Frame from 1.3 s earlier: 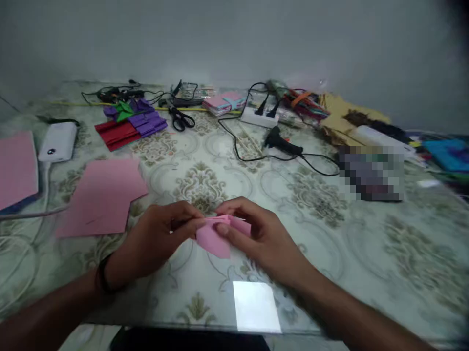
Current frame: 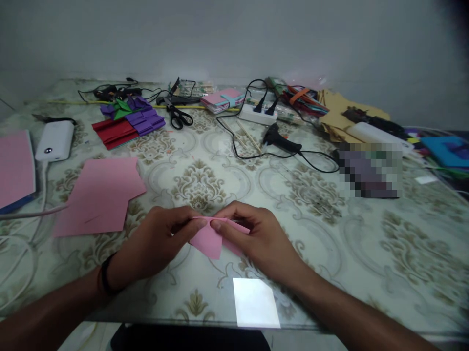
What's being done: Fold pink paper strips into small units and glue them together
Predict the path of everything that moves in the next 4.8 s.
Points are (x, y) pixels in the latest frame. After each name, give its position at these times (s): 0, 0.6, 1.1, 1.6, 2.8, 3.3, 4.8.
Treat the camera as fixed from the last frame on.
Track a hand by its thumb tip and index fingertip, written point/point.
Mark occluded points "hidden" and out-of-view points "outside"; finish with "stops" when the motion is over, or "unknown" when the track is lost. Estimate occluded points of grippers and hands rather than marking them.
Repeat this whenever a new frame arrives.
folded pink paper strip: (213, 237) (207, 243) (205, 220) (211, 233) (203, 235) (205, 233) (207, 231)
left hand: (204, 222)/(202, 233) (200, 222)/(200, 237) (199, 215)/(191, 226) unknown
right hand: (211, 222)/(212, 228) (212, 226)/(219, 235) (203, 234)/(210, 230) (205, 225)/(218, 233) (214, 222)/(211, 221) (212, 221)/(211, 224) (209, 220)/(225, 230)

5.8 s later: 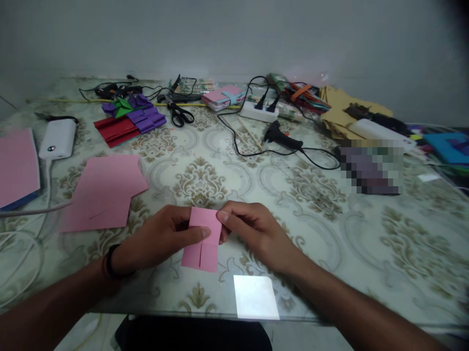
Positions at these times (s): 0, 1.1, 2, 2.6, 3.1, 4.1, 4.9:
folded pink paper strip: (202, 239) (205, 235) (201, 251) (200, 244) (199, 237) (200, 223) (195, 225)
left hand: (213, 231)/(226, 239) (197, 208)/(208, 229) (189, 253)/(193, 237) (186, 233)/(191, 239) (188, 224)/(179, 231) (190, 211)/(186, 216) (193, 209)/(183, 213)
right hand: (215, 211)/(222, 238) (207, 248)/(204, 214) (205, 239)/(210, 244) (205, 230)/(205, 232) (202, 222)/(208, 227) (203, 214)/(208, 220) (197, 208)/(209, 213)

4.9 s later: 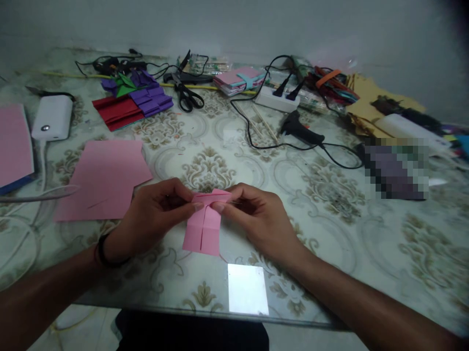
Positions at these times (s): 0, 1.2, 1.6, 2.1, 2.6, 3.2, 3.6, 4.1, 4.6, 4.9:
folded pink paper strip: (205, 223) (204, 218) (213, 218) (215, 222) (216, 219) (221, 225) (217, 228) (215, 228) (214, 232) (213, 219)
left hand: (203, 205)/(191, 208) (201, 201)/(192, 184) (205, 211)/(201, 212) (207, 214)/(200, 219) (204, 210)/(196, 215) (197, 210)/(217, 214) (203, 221)/(211, 221) (202, 217)/(205, 216) (206, 215)/(204, 198) (203, 213)/(196, 217)
right hand: (209, 205)/(220, 210) (211, 203)/(221, 190) (205, 207)/(211, 201) (208, 207)/(212, 215) (209, 205)/(211, 208) (214, 213)/(206, 219) (211, 219)/(203, 225) (208, 219)/(203, 222) (210, 213)/(212, 224) (213, 203)/(214, 212)

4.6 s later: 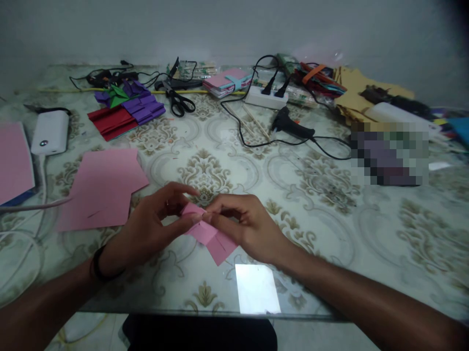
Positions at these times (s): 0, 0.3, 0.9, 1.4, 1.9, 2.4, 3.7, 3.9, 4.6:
folded pink paper strip: (210, 232) (208, 220) (206, 229) (204, 227) (200, 219) (200, 221) (193, 223) (192, 221) (214, 222)
left hand: (201, 216)/(199, 200) (199, 214)/(193, 219) (200, 213)/(198, 225) (197, 211)/(185, 232) (194, 208)/(194, 208) (194, 208)/(194, 212) (196, 207)/(187, 225) (194, 204)/(187, 222) (202, 211)/(197, 224)
right hand: (205, 214)/(207, 225) (206, 205)/(209, 213) (198, 213)/(208, 223) (203, 204)/(209, 227) (202, 207)/(208, 223) (202, 205)/(210, 224) (199, 208)/(202, 209) (195, 212)/(211, 223) (207, 209)/(209, 213)

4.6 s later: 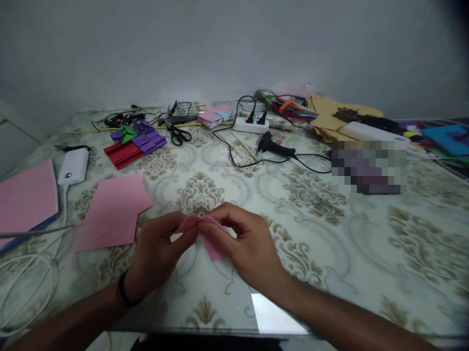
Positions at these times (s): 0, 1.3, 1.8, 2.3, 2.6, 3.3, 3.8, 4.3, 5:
folded pink paper strip: (207, 234) (202, 235) (195, 220) (196, 220) (197, 222) (205, 230) (194, 222) stops
left hand: (197, 226)/(194, 238) (200, 221)/(189, 233) (189, 210)/(185, 221) (191, 213)/(192, 225) (193, 213)/(196, 220) (195, 231)/(192, 238) (188, 221)/(185, 235) (188, 225)/(180, 237) (190, 220)/(194, 225)
right hand: (200, 223)/(202, 227) (196, 222)/(204, 231) (204, 234)/(197, 205) (207, 227)/(191, 215) (214, 233)/(190, 218) (211, 228)/(199, 223) (206, 226)/(201, 208) (204, 229)/(196, 227) (205, 226)/(200, 224)

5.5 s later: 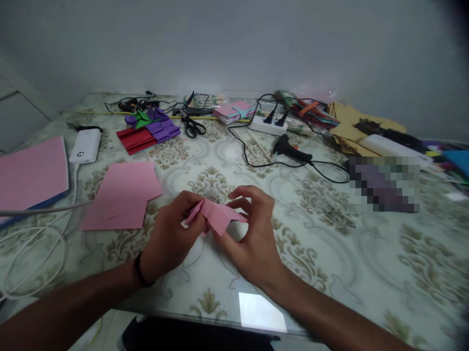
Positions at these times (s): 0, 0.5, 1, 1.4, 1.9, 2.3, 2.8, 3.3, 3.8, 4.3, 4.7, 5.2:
folded pink paper strip: (213, 214) (231, 232) (245, 225) (223, 236) (232, 240) (230, 240) (219, 227) (216, 228) (216, 227) (216, 241) (211, 231) (212, 223)
left hand: (200, 213)/(203, 210) (202, 217)/(207, 220) (202, 220)/(216, 211) (222, 223)/(228, 227) (224, 235)/(220, 244) (221, 232)/(206, 245) (209, 219)/(206, 231) (214, 220)/(209, 228) (211, 215)/(202, 228) (211, 221)/(210, 235) (209, 213)/(204, 228) (206, 210)/(201, 216)
right hand: (217, 220)/(237, 192) (214, 225)/(230, 204) (235, 226)/(239, 203) (226, 221)/(212, 211) (219, 226)/(218, 221) (218, 226)/(216, 226) (227, 219)/(215, 209) (220, 214)/(221, 219) (221, 214)/(221, 217) (216, 221)/(218, 231) (218, 216)/(222, 226) (219, 211)/(228, 227)

